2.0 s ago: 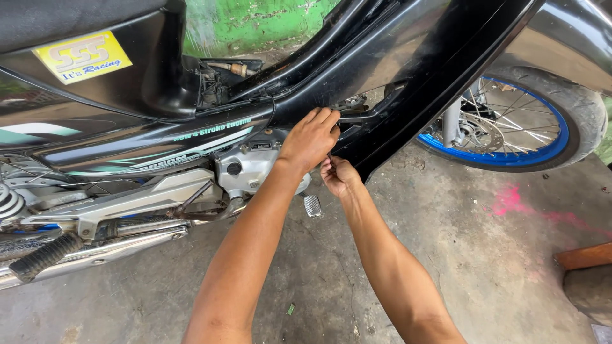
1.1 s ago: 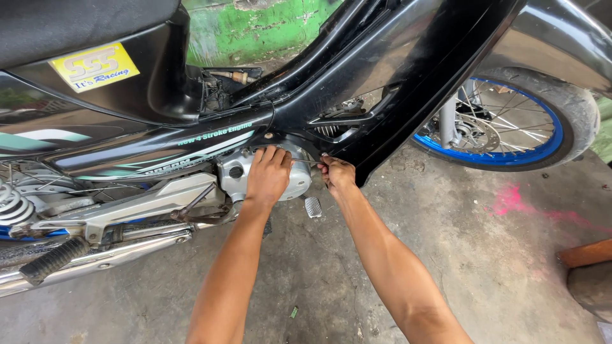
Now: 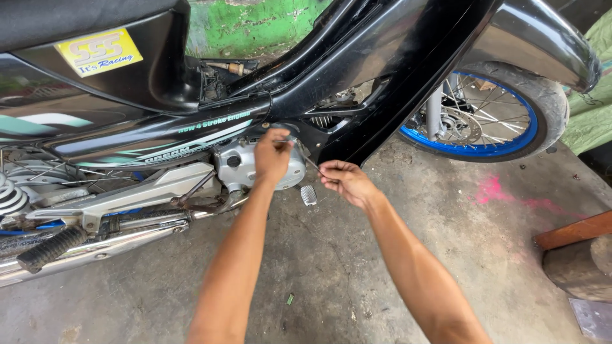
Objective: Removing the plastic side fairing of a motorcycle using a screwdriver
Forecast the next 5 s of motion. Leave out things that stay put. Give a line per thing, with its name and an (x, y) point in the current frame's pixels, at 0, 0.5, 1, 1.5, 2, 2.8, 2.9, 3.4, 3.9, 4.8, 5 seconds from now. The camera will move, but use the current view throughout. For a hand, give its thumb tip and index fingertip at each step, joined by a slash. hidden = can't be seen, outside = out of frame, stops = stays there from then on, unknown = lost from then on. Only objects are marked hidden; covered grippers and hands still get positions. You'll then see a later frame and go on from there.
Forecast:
black L-shaped hex key: (311, 162) (336, 172) (330, 173) (329, 174) (332, 172) (331, 174) (329, 174) (329, 175) (328, 167) stops
left hand: (291, 145)/(288, 135) (337, 160)/(331, 155) (329, 158)/(322, 155) (330, 159)/(323, 156) (331, 159)/(323, 154) (333, 160)/(328, 158) (334, 160)/(328, 159) (332, 159)/(328, 158) (328, 158)/(324, 157) stops
right hand: (321, 169)/(319, 165) (336, 187)/(335, 180) (333, 185)/(331, 183) (332, 183)/(329, 180) (336, 178)/(331, 176) (333, 187)/(331, 183) (333, 187)/(331, 184) (332, 177)/(324, 182) (330, 172)/(329, 179) (334, 194)/(327, 175) (334, 196)/(329, 175)

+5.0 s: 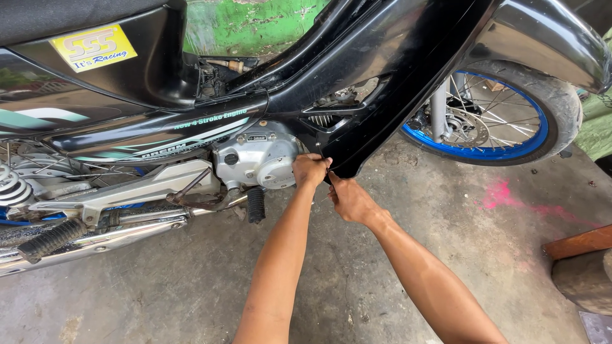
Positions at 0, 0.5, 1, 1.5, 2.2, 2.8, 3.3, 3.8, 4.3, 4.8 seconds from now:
black L-shaped hex key: (328, 170) (327, 179) (326, 177) (326, 176) (328, 177) (328, 184) (330, 179) (326, 183) stops
right hand: (333, 200)/(329, 179) (329, 188)/(327, 181) (328, 191)/(330, 181) (327, 183)/(329, 177) (329, 186)/(328, 179) (326, 181)/(328, 182) (328, 184)/(329, 183) (325, 183)/(323, 187) (326, 187)/(328, 185) (324, 185)/(320, 190)

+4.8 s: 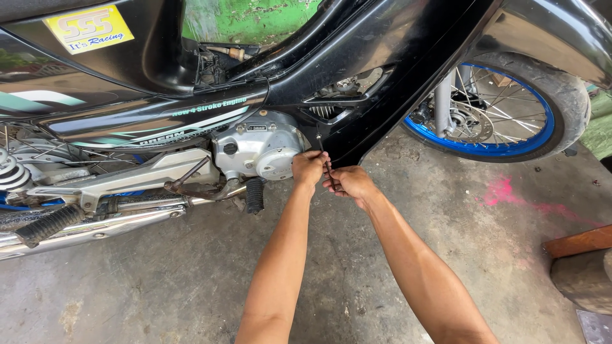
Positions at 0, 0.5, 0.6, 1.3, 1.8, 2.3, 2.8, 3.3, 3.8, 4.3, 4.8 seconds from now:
small silver bolt: (318, 136) (321, 138) (320, 138) (321, 136) (320, 135) (321, 133) (322, 132) (325, 131) (322, 133) (325, 127) (328, 127)
left hand: (330, 154)/(328, 153) (331, 154)/(325, 154) (331, 154)/(326, 154) (332, 152)/(329, 152) (328, 153)/(327, 150) (331, 152)/(327, 150) (331, 153)/(331, 150) (334, 152)/(333, 149) (331, 144)/(328, 142) (325, 127)/(321, 136) (324, 129)/(322, 135)
right hand: (330, 171)/(325, 176) (331, 174)/(331, 173) (329, 175)/(331, 173) (329, 172)/(331, 170) (329, 170)/(328, 172) (329, 171)/(331, 170) (330, 169)/(330, 171) (330, 170)/(333, 169) (333, 172)/(332, 169) (332, 170)/(332, 166) (332, 168)/(333, 164)

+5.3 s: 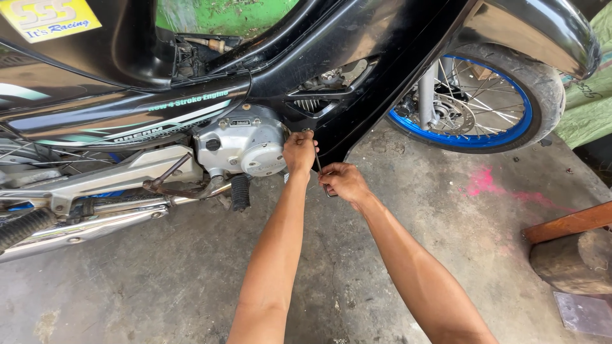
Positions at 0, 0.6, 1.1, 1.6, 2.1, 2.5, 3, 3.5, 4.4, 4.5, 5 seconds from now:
black L-shaped hex key: (319, 167) (357, 188) (457, 242) outside outside outside outside outside outside outside (520, 210)
small silver bolt: (310, 132) (357, 142) (458, 197) outside hidden hidden hidden hidden hidden hidden hidden
left hand: (310, 133)/(311, 137) (358, 146)/(357, 151) (461, 202)/(455, 206) outside/(603, 255) outside outside outside outside outside outside (539, 171)/(531, 177)
right hand: (321, 179)/(319, 174) (354, 198)/(356, 193) (458, 259)/(458, 252) outside outside outside outside outside outside outside (512, 222)/(508, 218)

